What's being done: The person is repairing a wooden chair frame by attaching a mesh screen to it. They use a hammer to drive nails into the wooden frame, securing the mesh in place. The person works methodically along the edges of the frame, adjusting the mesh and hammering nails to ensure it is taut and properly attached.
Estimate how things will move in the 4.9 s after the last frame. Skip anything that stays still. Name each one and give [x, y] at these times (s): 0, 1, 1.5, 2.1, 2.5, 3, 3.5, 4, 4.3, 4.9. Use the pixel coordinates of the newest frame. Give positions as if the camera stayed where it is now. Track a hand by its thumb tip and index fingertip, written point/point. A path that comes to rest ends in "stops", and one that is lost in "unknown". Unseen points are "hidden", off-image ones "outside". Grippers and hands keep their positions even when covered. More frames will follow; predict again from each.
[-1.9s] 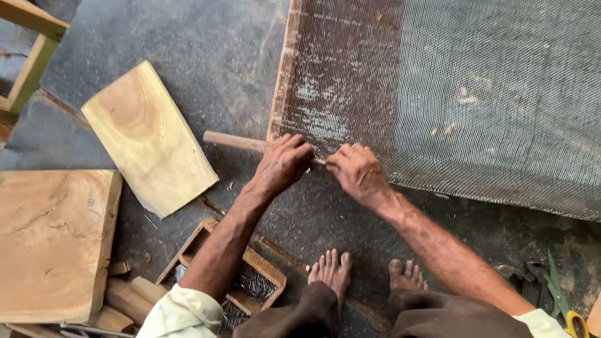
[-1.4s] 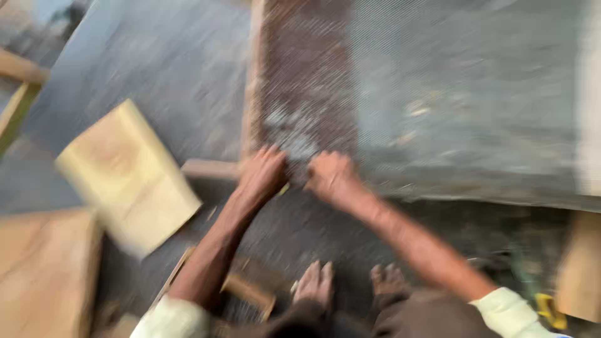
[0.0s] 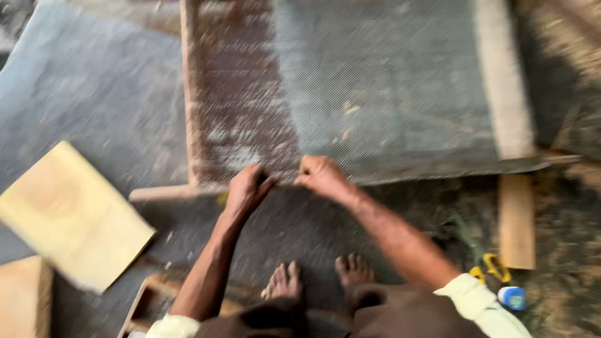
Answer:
wooden frame with wire mesh screen: [357, 61] [355, 88] [352, 96] [347, 103] [343, 102] [340, 96] [318, 96] [319, 96] [318, 93] [314, 92]
left hand: [273, 188]/[261, 186] [311, 200]/[299, 195] [341, 201]/[332, 193] [359, 207]/[357, 198] [359, 203]/[355, 195] [348, 203]/[356, 192] [309, 204]/[316, 192] [324, 209]/[334, 192] [349, 208]/[357, 194] [356, 196]/[350, 184]
right hand: [296, 186]/[303, 182] [329, 204]/[349, 195] [356, 203]/[367, 198] [377, 209]/[386, 201] [375, 201]/[391, 193] [393, 202]/[396, 198] [346, 200]/[354, 195] [356, 208]/[366, 195] [367, 206]/[373, 199] [372, 204]/[381, 193]

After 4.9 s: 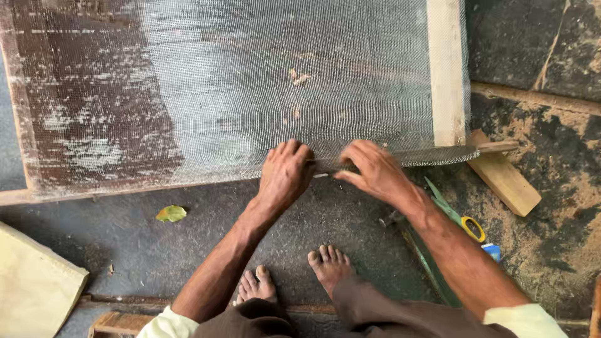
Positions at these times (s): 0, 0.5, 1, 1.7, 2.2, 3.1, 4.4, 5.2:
wooden frame with wire mesh screen: [239, 52] [248, 49] [250, 50] [236, 49] [242, 35] [253, 38] [237, 33] [253, 24]
claw hammer: [415, 248] [415, 248] [415, 248] [415, 248] [415, 248] [415, 248] [415, 248] [483, 198]
left hand: [316, 167]/[307, 155] [334, 159]/[323, 151] [329, 164]/[320, 157] [332, 180]/[344, 157] [336, 177]/[349, 153] [364, 177]/[375, 155] [358, 172]/[376, 148] [349, 169]/[376, 146]
right hand: [336, 172]/[343, 158] [347, 162]/[363, 153] [362, 168]/[369, 162] [373, 165]/[381, 155] [379, 156]/[397, 146] [405, 163]/[416, 148] [439, 137]/[453, 139] [448, 207]/[473, 181]

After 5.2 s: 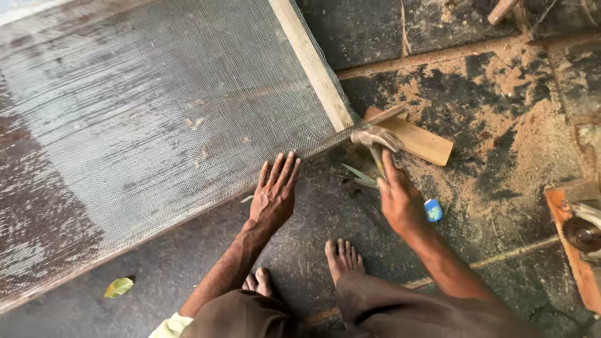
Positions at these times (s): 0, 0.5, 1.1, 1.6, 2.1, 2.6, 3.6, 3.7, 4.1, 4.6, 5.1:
wooden frame with wire mesh screen: [141, 108] [137, 120] [129, 117] [137, 122] [128, 126] [142, 128] [137, 141] [153, 152] [137, 140] [117, 141] [112, 170]
claw hammer: [383, 167] [356, 172] [317, 188] [294, 193] [248, 209] [219, 235] [172, 250] [169, 268] [148, 260] [108, 261] [124, 281]
left hand: [286, 189]/[298, 160] [284, 188]/[298, 159] [260, 197]/[248, 156] [263, 200]/[242, 157] [180, 193]/[144, 172] [171, 186]/[143, 173] [102, 230]/[57, 223] [108, 232]/[61, 225] [96, 229]/[57, 224] [62, 243]/[32, 237] outside/[18, 333]
right hand: [379, 186]/[382, 156] [354, 181]/[348, 154] [320, 196]/[306, 173] [304, 205]/[287, 187] [274, 215]/[250, 199] [244, 229]/[216, 219] [211, 246]/[179, 242] [198, 254]/[163, 251] [178, 255]/[143, 251] [155, 253]/[116, 250] [161, 274]/[122, 275]

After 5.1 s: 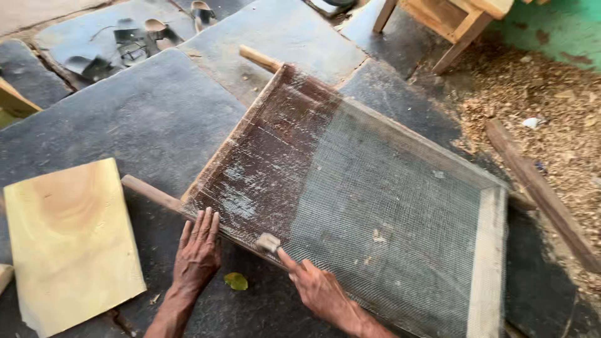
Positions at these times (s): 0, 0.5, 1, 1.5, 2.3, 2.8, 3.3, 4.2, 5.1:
wooden frame with wire mesh screen: [357, 202] [361, 201] [362, 201] [369, 199] [367, 193] [378, 198] [379, 200] stops
claw hammer: [289, 263] [269, 258] [262, 252] [270, 250] [224, 213] [224, 216] [270, 244] [296, 258] [350, 299]
left hand: [217, 236]/[218, 210] [219, 239]/[221, 208] [216, 240]/[216, 206] [194, 227]/[193, 195] [180, 208]/[177, 178] [182, 208]/[186, 177] [186, 203]/[191, 173] [186, 207]/[191, 175] [275, 260]/[266, 224]
right hand: [296, 281]/[285, 253] [279, 274]/[268, 246] [274, 267]/[261, 239] [285, 261]/[273, 234] [248, 224]/[230, 201] [249, 220]/[227, 197] [288, 251]/[276, 226] [303, 274]/[295, 246] [339, 315]/[340, 281]

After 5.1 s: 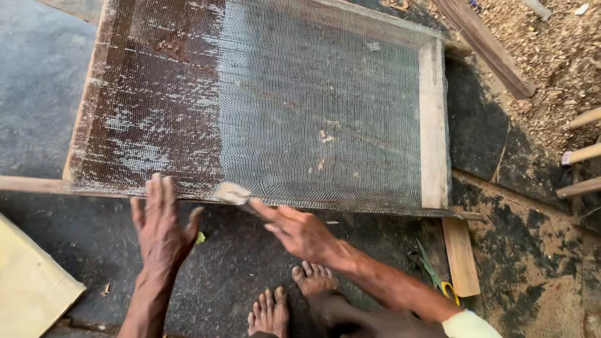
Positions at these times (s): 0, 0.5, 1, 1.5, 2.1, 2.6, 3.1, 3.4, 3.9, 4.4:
wooden frame with wire mesh screen: [272, 108] [277, 85] [289, 80] [284, 91] [309, 93] [301, 92] [289, 99] [270, 72] [242, 63] [225, 87]
claw hammer: [263, 212] [292, 211] [339, 284] [382, 239] [329, 212] [393, 279] stops
left hand: [192, 208]/[160, 178] [200, 198]/[174, 162] [202, 194]/[175, 154] [277, 207]/[266, 165] [281, 202]/[276, 159] [267, 209]/[222, 192] [243, 167]/[189, 182] [170, 77]/[114, 74] [283, 224]/[278, 197] [246, 299]/[235, 294]
right hand: [269, 228]/[255, 199] [295, 230]/[288, 201] [347, 297]/[340, 276] [376, 256]/[384, 231] [332, 233]/[329, 205] [401, 266]/[402, 261] [443, 227]/[445, 208] [374, 250]/[368, 236] [330, 231]/[327, 226] [379, 177]/[391, 168]

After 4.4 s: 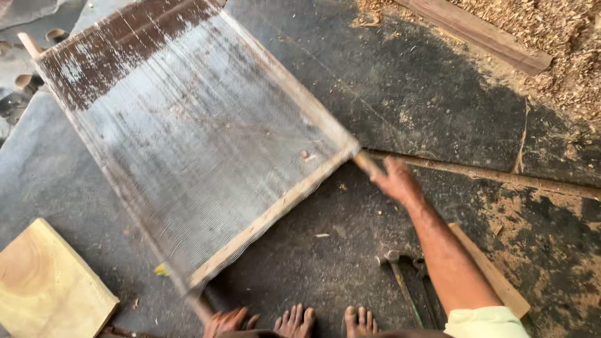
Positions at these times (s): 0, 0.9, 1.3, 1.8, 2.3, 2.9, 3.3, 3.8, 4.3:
wooden frame with wire mesh screen: [193, 127] [199, 138] [279, 123] [206, 141] [204, 138] [199, 151] [192, 151] [204, 150] [204, 152]
left hand: [255, 313]/[245, 309] [348, 191]/[348, 174] [347, 185]/[347, 174] [346, 191]/[348, 181] [343, 191]/[343, 178] [340, 184]/[335, 184] [340, 177]/[336, 174] [335, 194]/[331, 186] [330, 189]/[328, 189]
right hand: [374, 177]/[386, 165] [361, 181]/[354, 172] [360, 179]/[354, 172] [359, 185]/[354, 175] [356, 184]/[350, 174] [348, 181]/[344, 176] [349, 175]/[347, 171] [349, 184]/[339, 179] [338, 183]/[338, 177]

